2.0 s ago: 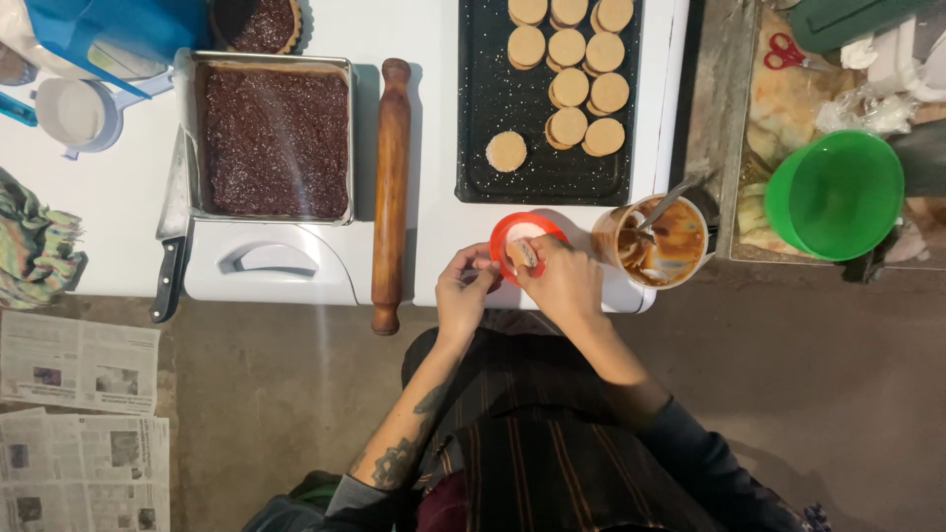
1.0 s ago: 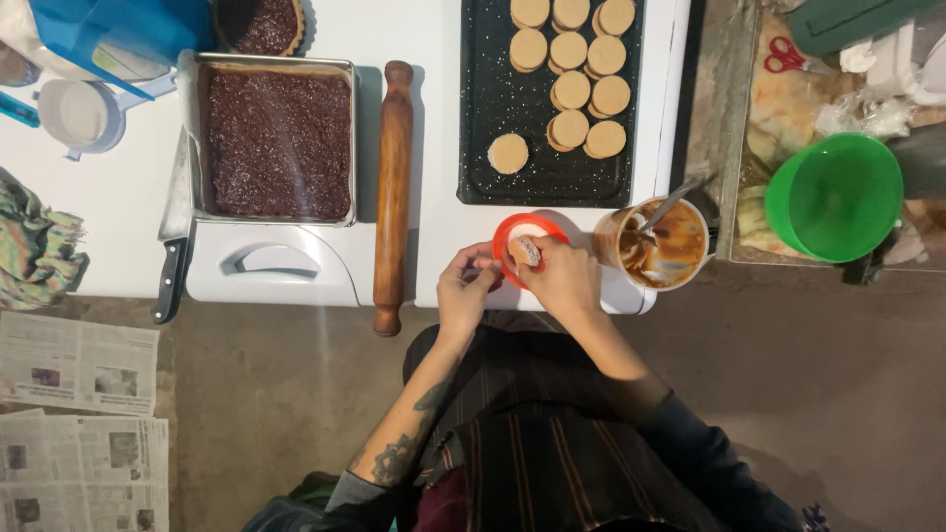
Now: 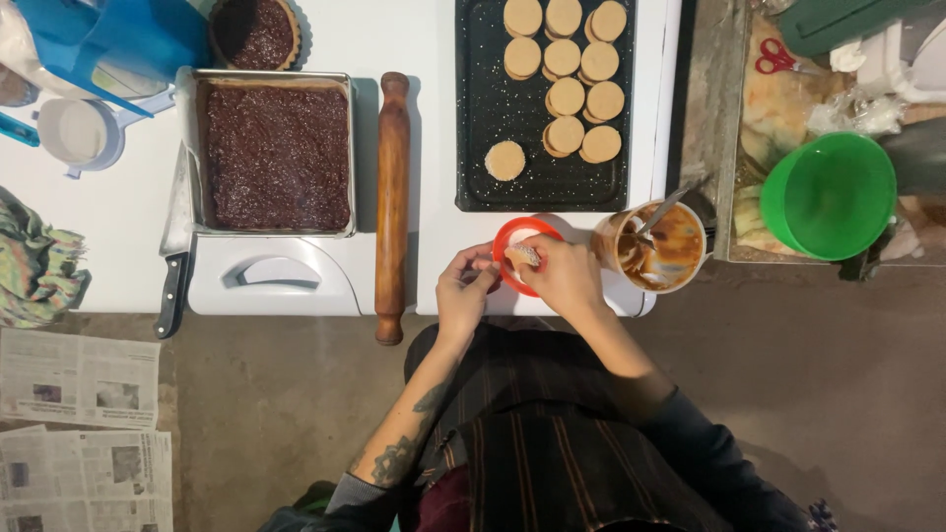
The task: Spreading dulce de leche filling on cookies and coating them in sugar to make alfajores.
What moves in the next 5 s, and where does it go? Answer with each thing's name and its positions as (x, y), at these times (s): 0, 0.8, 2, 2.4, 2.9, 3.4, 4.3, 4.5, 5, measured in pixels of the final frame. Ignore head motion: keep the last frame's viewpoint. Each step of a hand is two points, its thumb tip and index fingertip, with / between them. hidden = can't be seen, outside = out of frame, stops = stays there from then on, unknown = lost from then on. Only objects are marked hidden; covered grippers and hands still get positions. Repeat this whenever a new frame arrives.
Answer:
round sandwich cookie (alfajor): (522, 257) (527, 258) (520, 254) (508, 169) (506, 131) (500, 126) stops
left hand: (495, 264)/(494, 248) (506, 272)/(502, 250) (483, 273)/(472, 248) (463, 264)/(458, 244) (448, 271)/(447, 251) (454, 264)/(455, 249) (464, 263)/(463, 248) (464, 275)/(460, 253) (490, 305)/(476, 282)
right hand: (515, 261)/(526, 244) (528, 267)/(539, 244) (526, 259)/(535, 237) (519, 178)/(523, 159) (510, 130)/(521, 122) (516, 131)/(526, 111) (520, 273)/(521, 272) (528, 279)/(523, 274) (550, 295)/(540, 295)

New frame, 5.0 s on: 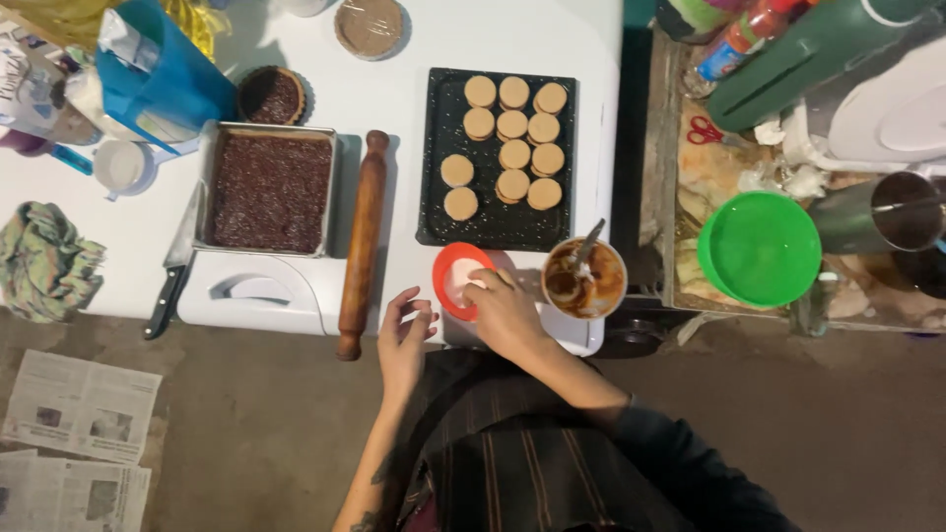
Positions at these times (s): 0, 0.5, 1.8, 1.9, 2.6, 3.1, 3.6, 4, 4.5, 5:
metal spoon: hidden hidden hidden hidden (573, 281) (588, 292) (608, 272) (614, 249) stops
left hand: (427, 309)/(419, 291) (491, 321)/(472, 284) (580, 313)/(525, 246) (581, 311)/(530, 247) (576, 305)/(539, 245) (568, 298)/(534, 250) (565, 313)/(515, 240) (494, 265)/(478, 226) (461, 123)/(444, 119) (482, 136)/(458, 130)
right hand: (483, 304)/(473, 304) (576, 288)/(584, 270) (581, 276)/(582, 268) (582, 275)/(582, 268) (571, 280)/(574, 278) (613, 275)/(604, 282) (654, 268)/(637, 271) (646, 285)/(628, 271) (624, 281)/(613, 275) (625, 280)/(613, 275)

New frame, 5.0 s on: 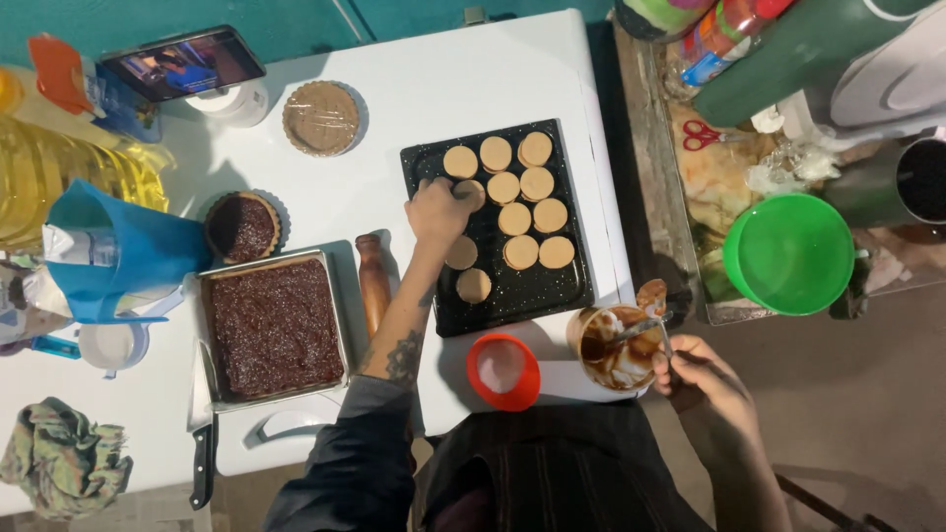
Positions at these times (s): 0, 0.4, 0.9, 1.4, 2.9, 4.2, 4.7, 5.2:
round sandwich cookie (alfajor): (469, 195) (470, 197) (480, 241) (567, 356) outside outside outside outside
metal spoon: (659, 321) (654, 318) (657, 312) (646, 333) (674, 467) (659, 474) (653, 487) (631, 499)
left hand: (483, 197)/(454, 192) (476, 200)/(446, 189) (474, 237)/(467, 231) (564, 341)/(549, 316) (631, 480)/(596, 441) (603, 500)/(582, 497) (592, 498)/(564, 495) (588, 524)/outside
right hand: (679, 355)/(664, 349) (677, 355)/(665, 346) (678, 338)/(672, 346) (675, 364)/(663, 350) (714, 487)/(721, 473) (718, 492)/(725, 484) (707, 505)/(726, 508) (678, 521)/(695, 523)

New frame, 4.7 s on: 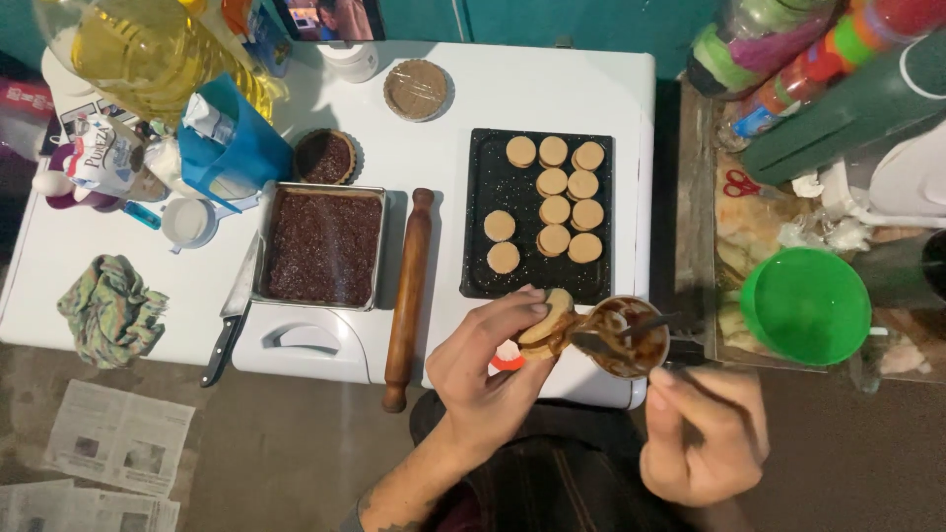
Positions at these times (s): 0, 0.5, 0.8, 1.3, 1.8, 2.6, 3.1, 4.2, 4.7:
round sandwich cookie (alfajor): (545, 325) (537, 342) (536, 355) (530, 371) (518, 382) (503, 368) (517, 372) (507, 397) (512, 395)
metal spoon: (610, 353) (590, 365) (603, 356) (590, 421) (590, 377) (579, 371) (562, 440) (568, 406) (570, 438)
left hand: (557, 335)/(535, 307) (550, 350)/(528, 326) (542, 363)/(521, 337) (549, 388)/(506, 366) (544, 392)/(495, 373) (529, 386)/(486, 356) (510, 367)/(496, 374) (519, 399)/(480, 401) (532, 403)/(486, 403)
right hand: (654, 376)/(667, 367) (628, 392)/(641, 382) (627, 393)/(643, 377) (619, 430)/(637, 428) (618, 409)/(627, 393) (609, 400)/(612, 383) (591, 451)/(610, 450) (606, 423)/(626, 411) (600, 440)/(617, 435)

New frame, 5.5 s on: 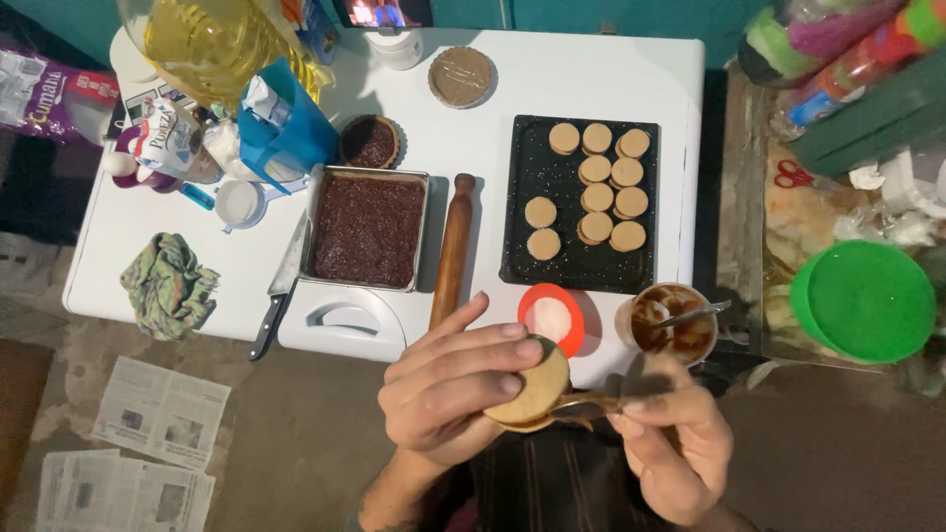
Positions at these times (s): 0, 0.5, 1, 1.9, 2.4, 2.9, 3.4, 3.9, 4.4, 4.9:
round sandwich cookie (alfajor): (529, 383) (535, 372) (529, 372) (537, 371) (515, 377) (515, 286) (561, 304) (560, 313) (551, 321) (560, 323)
metal spoon: (591, 406) (592, 396) (596, 367) (597, 384) (589, 365) (622, 333) (715, 330) (675, 302) (664, 297) (667, 297)
left hand: (552, 400)/(502, 376) (544, 380)/(516, 370) (560, 408)/(504, 365) (545, 378)/(512, 363) (547, 413)/(490, 356) (496, 282)/(512, 264) (552, 308)/(563, 289) (558, 312)/(558, 300) (550, 319)/(546, 308) (561, 326)/(547, 306)
right hand: (634, 425)/(639, 409) (638, 417)/(645, 399) (633, 395)/(632, 384) (641, 409)/(640, 392) (635, 392)/(632, 382) (662, 372)/(645, 365) (746, 364)/(738, 349) (678, 309)/(676, 301) (678, 300)/(676, 283) (577, 347)/(566, 319)

